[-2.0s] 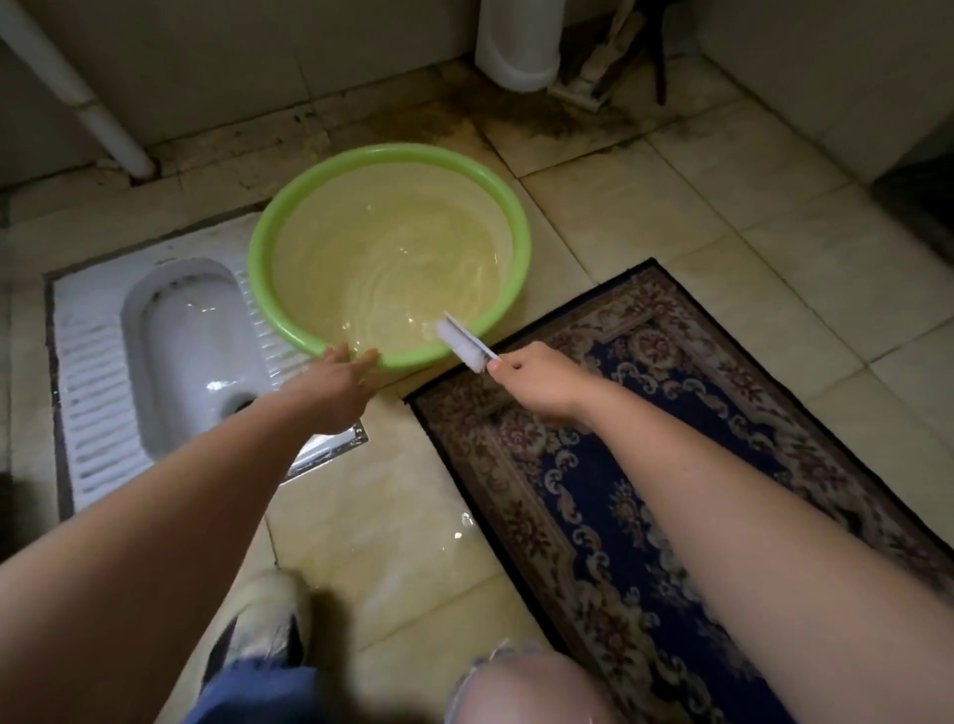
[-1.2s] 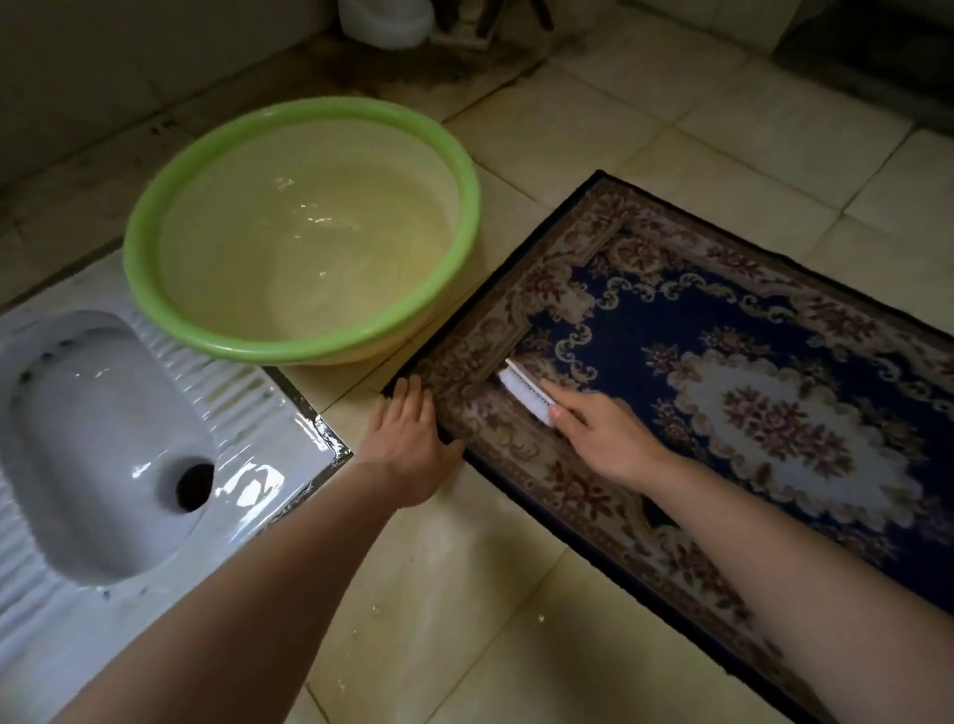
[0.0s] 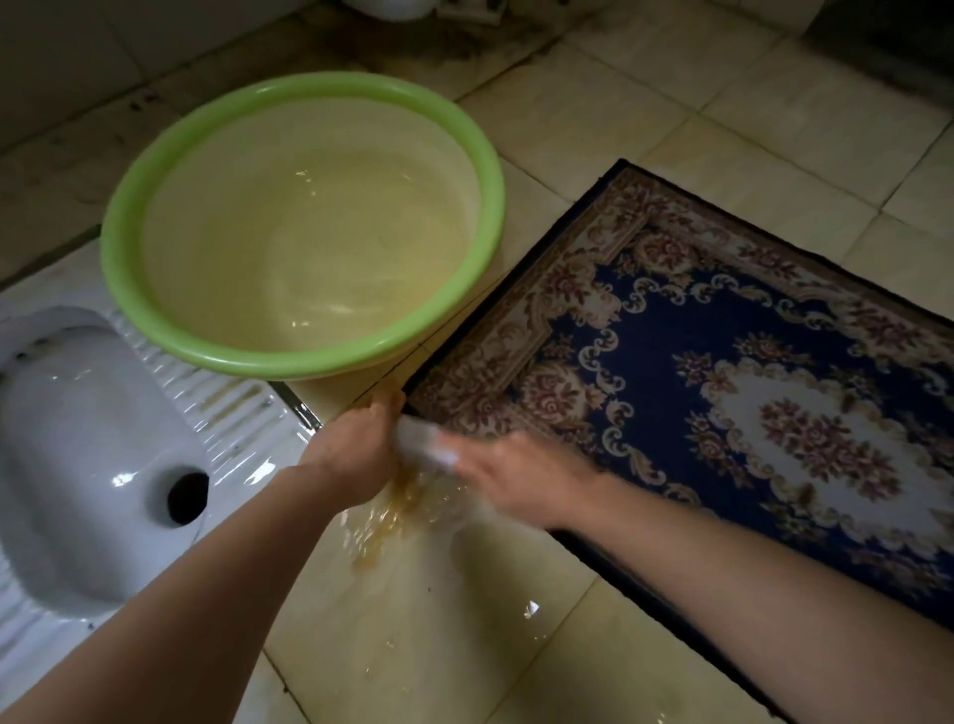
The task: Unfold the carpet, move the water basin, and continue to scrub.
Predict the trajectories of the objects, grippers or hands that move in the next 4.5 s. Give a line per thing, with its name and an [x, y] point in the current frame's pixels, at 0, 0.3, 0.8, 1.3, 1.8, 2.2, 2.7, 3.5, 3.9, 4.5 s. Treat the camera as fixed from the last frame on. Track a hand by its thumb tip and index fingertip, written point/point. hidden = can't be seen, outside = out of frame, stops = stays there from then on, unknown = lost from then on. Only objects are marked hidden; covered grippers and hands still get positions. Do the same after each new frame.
white scrub brush: [429, 445] [456, 445] [520, 445] [654, 416] [587, 547] [596, 563] [564, 542] [519, 507] [538, 454] [537, 410]
left hand: [389, 430]/[394, 390] [384, 424]/[393, 392] [412, 460]/[433, 371] [460, 485]/[478, 415] [461, 499]/[485, 427] [466, 503]/[485, 428] [459, 502]/[485, 429] [455, 486]/[484, 425] [422, 470]/[423, 401] [420, 448]/[424, 403]
right hand: [457, 452]/[435, 425] [478, 475]/[460, 429] [549, 463]/[528, 413] [658, 446]/[664, 396] [604, 586]/[607, 519] [613, 604]/[627, 536] [580, 583]/[580, 525] [538, 545]/[540, 484] [557, 490]/[563, 432] [567, 426]/[552, 391]

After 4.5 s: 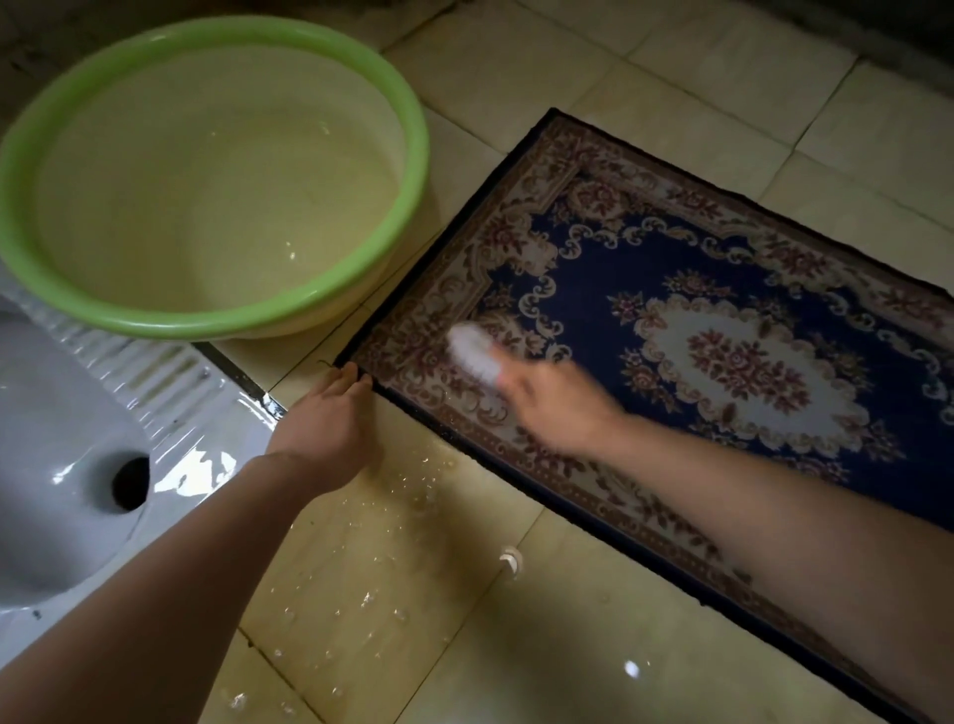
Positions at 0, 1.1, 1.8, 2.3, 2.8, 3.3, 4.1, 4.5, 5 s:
white scrub brush: [479, 355] [385, 387] [449, 444] [488, 450] [611, 430] [552, 477] [594, 503] [625, 480] [789, 484]
left hand: [366, 403]/[368, 360] [354, 404]/[368, 373] [348, 402]/[367, 362] [354, 434]/[365, 364] [460, 463]/[465, 404] [454, 456]/[469, 403] [512, 484]/[513, 423] stops
right hand: [507, 368]/[492, 337] [407, 417]/[397, 375] [471, 476]/[461, 424] [520, 474]/[503, 420] [632, 450]/[621, 410] [582, 518]/[564, 459] [628, 534]/[612, 478] [656, 512]/[651, 454] [799, 518]/[812, 472]

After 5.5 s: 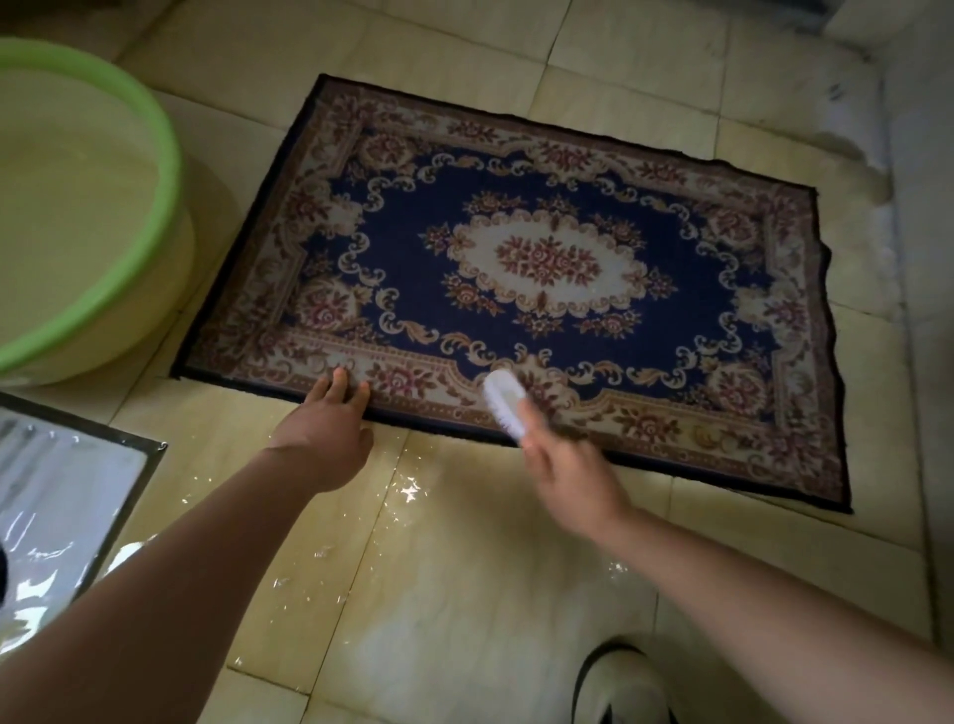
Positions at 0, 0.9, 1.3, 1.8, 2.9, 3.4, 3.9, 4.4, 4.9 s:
white scrub brush: [508, 406] [421, 453] [515, 434] [538, 416] [449, 431] [408, 424] [387, 401] [429, 319] [423, 307]
left hand: [372, 416]/[363, 367] [362, 416]/[363, 367] [374, 408]/[366, 370] [373, 407]/[364, 375] [361, 408]/[363, 367] [354, 417]/[358, 371] [276, 414]/[253, 373] [273, 412]/[254, 371] [252, 411]/[256, 374]
right hand: [529, 435]/[525, 388] [456, 474]/[427, 430] [536, 476]/[528, 425] [567, 443]/[559, 391] [473, 467]/[470, 412] [419, 463]/[422, 410] [409, 426]/[399, 377] [441, 341]/[441, 299] [422, 340]/[431, 295]

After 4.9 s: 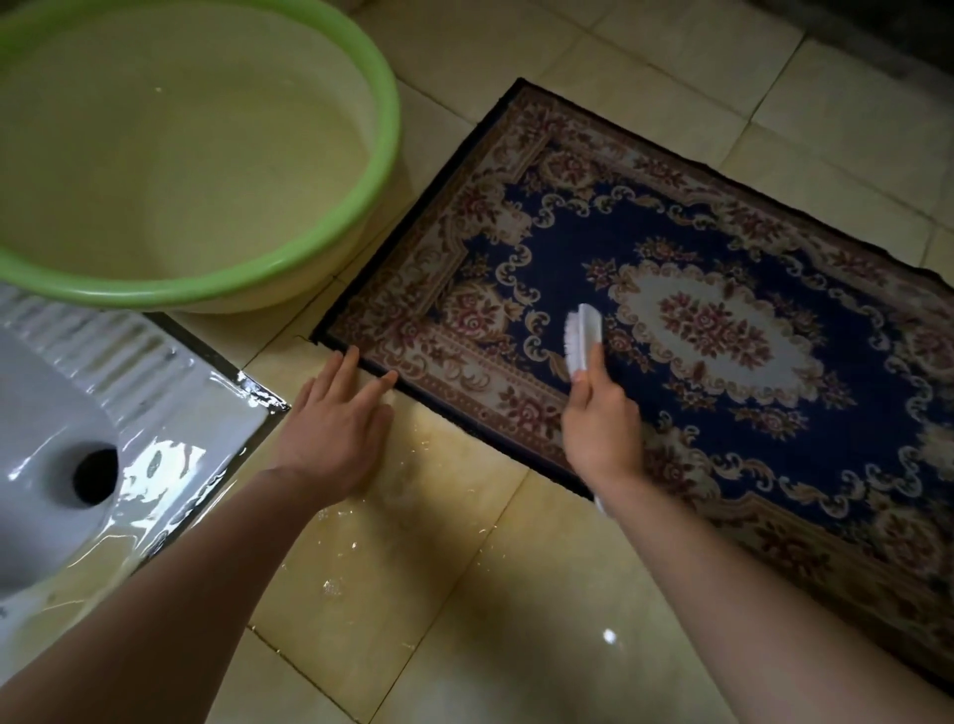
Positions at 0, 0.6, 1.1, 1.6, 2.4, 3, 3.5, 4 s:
white scrub brush: [583, 345] [432, 391] [404, 387] [388, 343] [354, 383] [541, 404] [667, 530] [753, 539]
left hand: [389, 404]/[392, 363] [359, 384]/[367, 350] [343, 381]/[346, 348] [340, 378]/[343, 358] [309, 388]/[317, 359] [401, 425]/[400, 357] [572, 477]/[569, 440] [671, 524]/[669, 463]
right hand: [573, 380]/[593, 335] [445, 430]/[445, 372] [423, 419]/[416, 367] [415, 359]/[393, 314] [385, 408]/[364, 367] [549, 434]/[553, 385] [669, 599]/[693, 519] [775, 584]/[778, 529]

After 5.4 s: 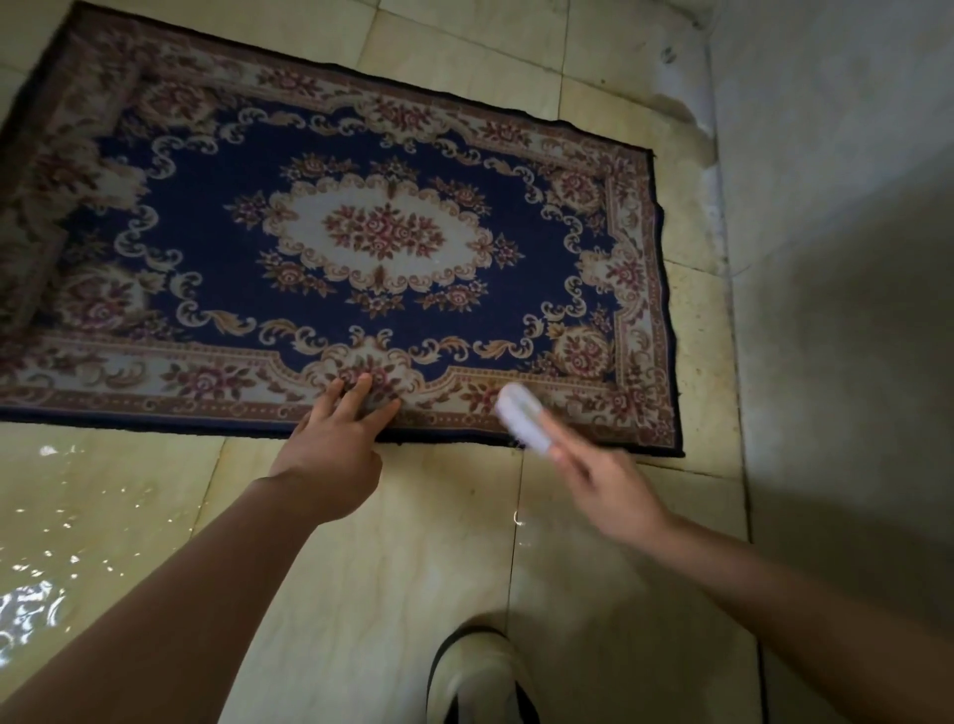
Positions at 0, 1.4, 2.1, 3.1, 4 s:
white scrub brush: [526, 418] [515, 358] [558, 436] [617, 384] [588, 396]
left hand: [372, 439]/[395, 380] [342, 440]/[351, 372] [361, 435]/[358, 372] [361, 424]/[359, 371] [363, 438]/[357, 373]
right hand: [556, 447]/[549, 401] [514, 387]/[528, 345] [561, 481]/[574, 434] [627, 411]/[632, 371] [604, 428]/[609, 383]

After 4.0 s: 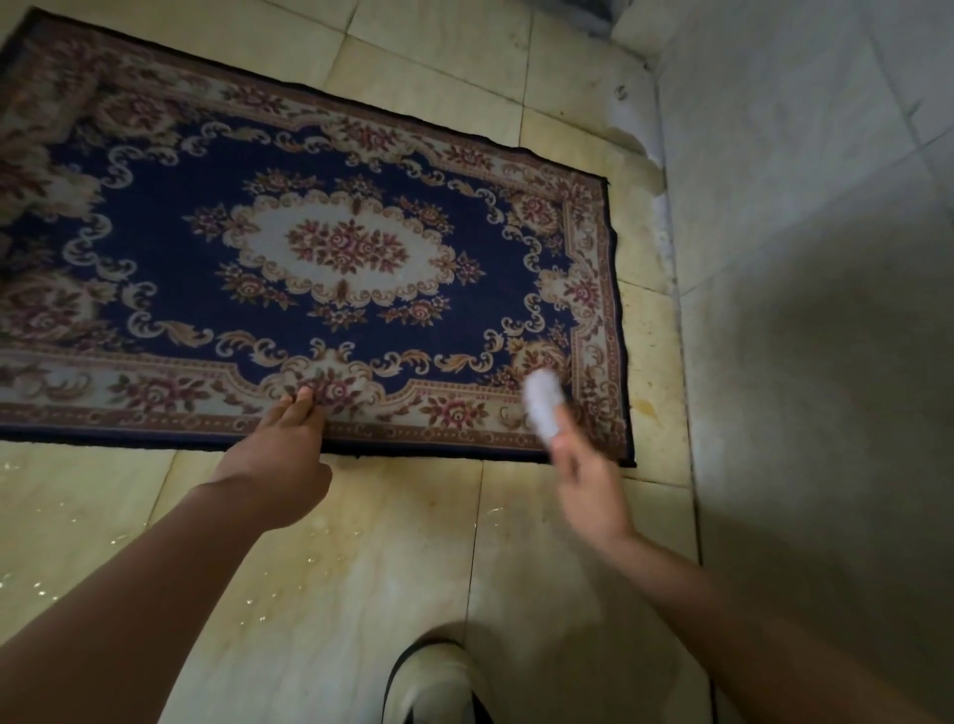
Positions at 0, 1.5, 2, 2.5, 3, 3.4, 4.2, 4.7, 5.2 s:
white scrub brush: [546, 408] [370, 422] [629, 426] [523, 424] [420, 416] [436, 397] [384, 350] [365, 325] [285, 324]
left hand: [322, 450]/[318, 385] [252, 460]/[264, 384] [282, 460]/[264, 385] [276, 465]/[265, 388] [140, 465]/[164, 384] [145, 459]/[158, 387] [118, 468]/[147, 392] [75, 456]/[69, 391] outside
right hand: [561, 438]/[565, 395] [378, 456]/[391, 414] [623, 441]/[637, 419] [516, 459]/[538, 424] [415, 456]/[435, 412] [433, 436]/[450, 394] [391, 373]/[399, 331] [363, 351]/[374, 318] [281, 352]/[302, 313]

